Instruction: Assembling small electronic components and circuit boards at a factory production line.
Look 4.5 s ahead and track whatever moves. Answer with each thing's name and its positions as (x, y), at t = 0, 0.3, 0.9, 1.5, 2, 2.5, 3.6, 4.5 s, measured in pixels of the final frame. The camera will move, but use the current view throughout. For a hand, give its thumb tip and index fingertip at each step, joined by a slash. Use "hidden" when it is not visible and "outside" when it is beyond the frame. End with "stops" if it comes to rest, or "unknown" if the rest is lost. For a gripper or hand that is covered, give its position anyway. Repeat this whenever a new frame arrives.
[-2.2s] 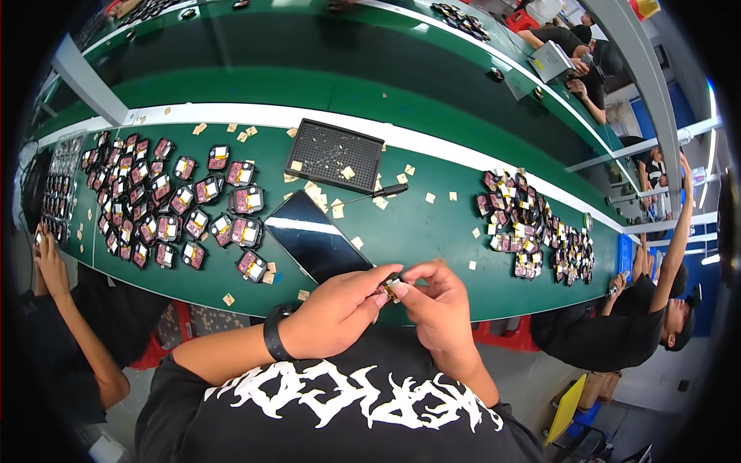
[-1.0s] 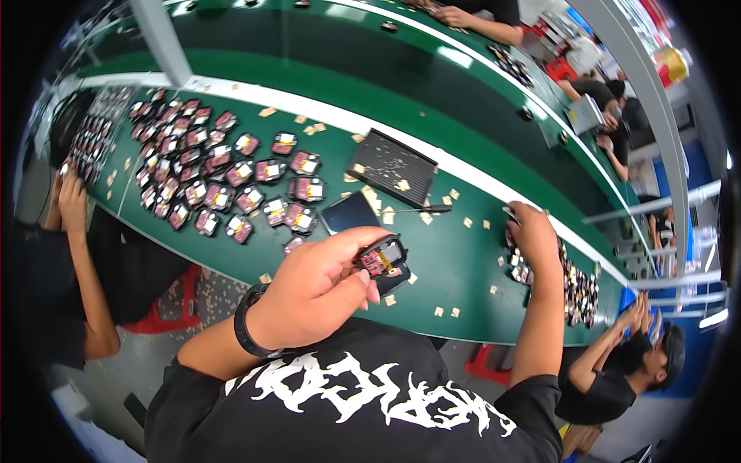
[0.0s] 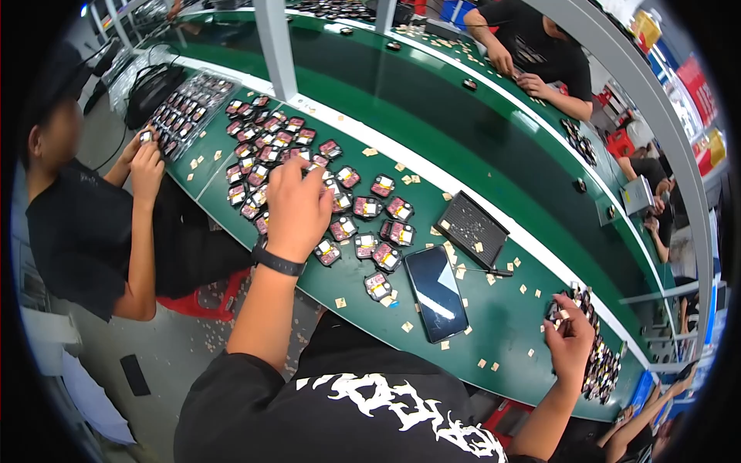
black watch module with red circuit board: (558, 315) (448, 321) (433, 309) (440, 306) (446, 319) (450, 321) (449, 332) (443, 340)
metal tweezers: hidden (440, 376) (451, 362) (461, 351) hidden hidden hidden hidden
left hand: (326, 191)/(322, 175) (426, 295)/(442, 303) (434, 319)/(447, 301) (438, 315)/(447, 300) (445, 324)/(454, 316) (450, 326)/(458, 322) (446, 338)/(456, 330) (440, 351)/(456, 339)
right hand: (548, 326)/(556, 316) (453, 356)/(454, 351) (474, 336)/(457, 359) (456, 333)/(459, 336) (453, 333)/(463, 338) (466, 339)/(475, 322) (464, 347)/(465, 335) (450, 350)/(456, 346)

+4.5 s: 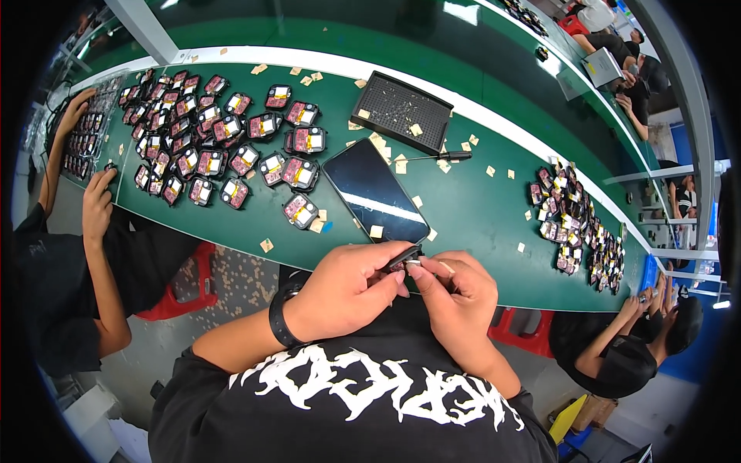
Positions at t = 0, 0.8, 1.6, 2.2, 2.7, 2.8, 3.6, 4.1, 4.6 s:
black watch module with red circuit board: (401, 259) (379, 282) (386, 294) (386, 299) (389, 291) (388, 287) (395, 287) (390, 293) (383, 295)
metal tweezers: hidden hidden hidden hidden hidden hidden (427, 313) (410, 317) (401, 319)
small tan adhesive backing paper: hidden hidden hidden hidden (477, 276) (474, 259) hidden hidden hidden
left hand: (399, 276)/(417, 254) (375, 296)/(389, 273) (376, 304)/(388, 283) (367, 309)/(395, 280) (365, 301)/(398, 269) (363, 297)/(397, 265) (374, 282)/(408, 267) (371, 284)/(406, 271) (367, 285)/(398, 275)
right hand: (414, 270)/(420, 264) (389, 287)/(390, 266) (397, 287)/(393, 273) (406, 295)/(400, 282) (461, 293)/(439, 275) (461, 289)/(443, 264) (442, 306)/(451, 302) (432, 311)/(433, 302) (424, 317)/(426, 309)

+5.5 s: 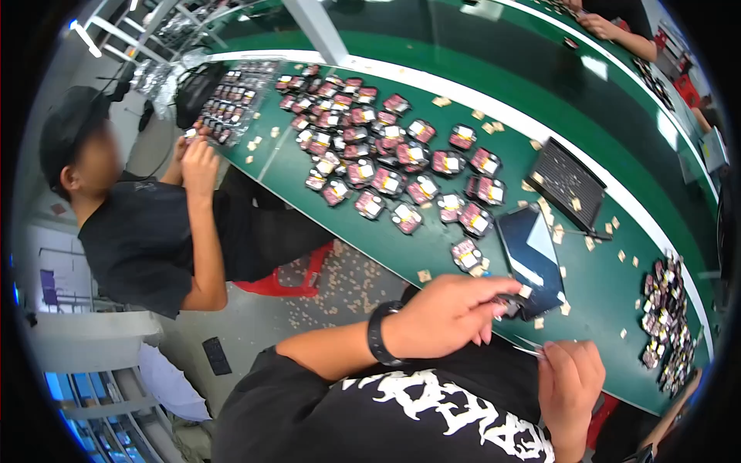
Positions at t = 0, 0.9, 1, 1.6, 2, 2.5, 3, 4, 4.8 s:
black watch module with red circuit board: (507, 304) (470, 245) (448, 233) (415, 181) hidden hidden hidden hidden hidden
black watch module with red circuit board: hidden hidden hidden (645, 317) (641, 324) (614, 349) (584, 323) (563, 319) (553, 323)
metal tweezers: (533, 348) hidden hidden (638, 316) (635, 321) (602, 370) (568, 368) (577, 333) (569, 342)
left hand: (498, 310)/(519, 290) (456, 233)/(476, 237) (437, 215)/(459, 226) (429, 186)/(416, 187) (469, 176)/(494, 163) (554, 176)/(587, 159) (580, 287)/(587, 295) (560, 326)/(566, 308) (554, 328)/(560, 317)
right hand: (550, 356)/(555, 348) (644, 330)/(654, 319) (644, 329)/(654, 318) (642, 327)/(653, 314) (638, 333)/(645, 321) (608, 357)/(618, 350) (583, 341)/(593, 331) (577, 345)/(591, 340) (561, 343)/(573, 342)

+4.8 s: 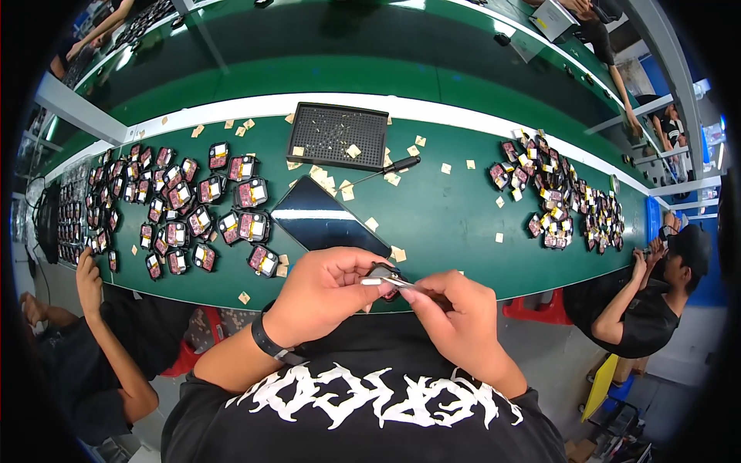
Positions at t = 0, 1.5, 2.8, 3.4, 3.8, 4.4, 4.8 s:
black watch module with red circuit board: (384, 281) (383, 292) (376, 286) (370, 275) (375, 291) (370, 303) (369, 318)
metal tweezers: (417, 291) (424, 305) (421, 275) (416, 271) (433, 280) (447, 331) (436, 334)
small tan adhesive backing paper: hidden (405, 311) (415, 258) (401, 254) (425, 274) hidden hidden
left hand: (385, 287)/(392, 271) (373, 301)/(393, 278) (381, 298)/(385, 270) (370, 291)/(380, 273) (361, 311)/(389, 270) (355, 322)/(387, 278) (357, 339)/(388, 289)
right hand: (407, 296)/(422, 288) (393, 309)/(392, 295) (387, 285)/(388, 285) (384, 282)/(389, 278) (399, 294)/(400, 291) (407, 347)/(450, 324) (425, 332)/(446, 316)

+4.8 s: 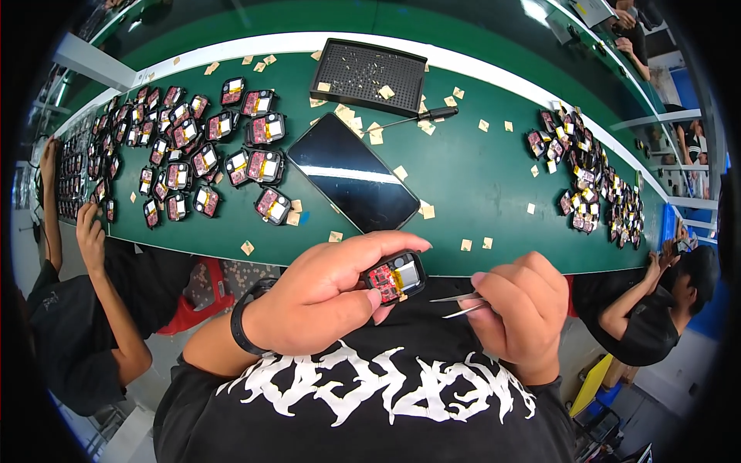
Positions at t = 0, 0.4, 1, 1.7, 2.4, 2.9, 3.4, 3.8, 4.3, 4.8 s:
black watch module with red circuit board: (394, 278) (397, 297) (395, 306) (397, 306) (406, 306) (414, 305) (412, 305) (409, 306) (395, 287) (389, 301)
metal tweezers: (468, 304) (437, 315) (427, 328) (425, 331) (437, 329) (437, 337) (430, 337) (427, 329) (465, 330) (414, 331)
left hand: (378, 302)/(417, 246) (374, 315)/(420, 267) (372, 324)/(420, 278) (371, 327)/(425, 271) (380, 322)/(431, 279) (379, 317)/(442, 269) (366, 316)/(437, 264) (368, 316)/(434, 265) (384, 298)/(418, 257) (352, 315)/(402, 262)
right hand: (455, 301)/(482, 284) (457, 304)/(464, 304) (453, 317)/(455, 316) (452, 326)/(452, 318) (460, 327)/(464, 322) (459, 332)/(464, 323) (455, 332)/(452, 325) (455, 320)/(457, 315) (470, 318)/(487, 306) (439, 318)/(442, 313)

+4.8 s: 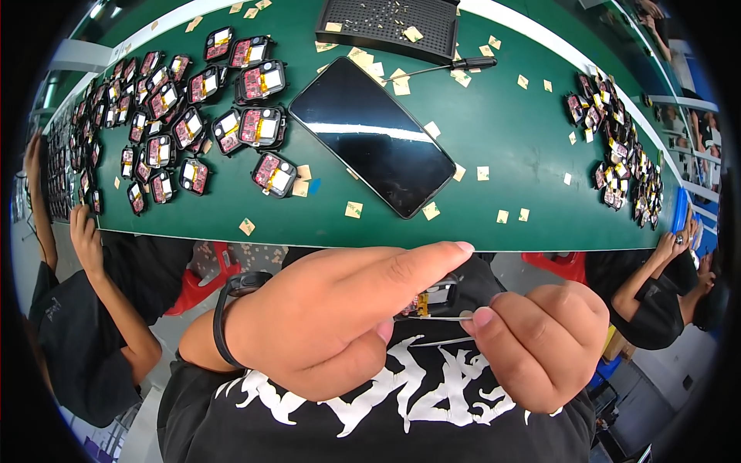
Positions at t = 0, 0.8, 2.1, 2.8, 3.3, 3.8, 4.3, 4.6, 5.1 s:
black watch module with red circuit board: (430, 299) (360, 319) (120, 132) hidden hidden hidden hidden hidden hidden
black watch module with red circuit board: hidden hidden (582, 121) (504, 193) (475, 158) (465, 158) (463, 157) (472, 172) (457, 166)
metal tweezers: (456, 330) (389, 345) hidden (500, 253) (533, 214) (507, 194) (506, 202) (513, 205) (524, 209)
left hand: (385, 319)/(444, 247) (318, 319)/(373, 274) (125, 120)/(128, 139) (492, 167)/(495, 164) (481, 180)/(477, 130) (458, 179)/(464, 126) (464, 175)/(471, 130) (467, 184)/(478, 150) (453, 172)/(467, 143)
right hand: (483, 313)/(491, 311) (421, 328)/(416, 335) (574, 121)/(584, 141) (523, 220)/(536, 187) (531, 234)/(529, 222) (500, 208)/(507, 216) (494, 222)/(506, 212) (520, 205)/(532, 160) (495, 185)/(500, 178)

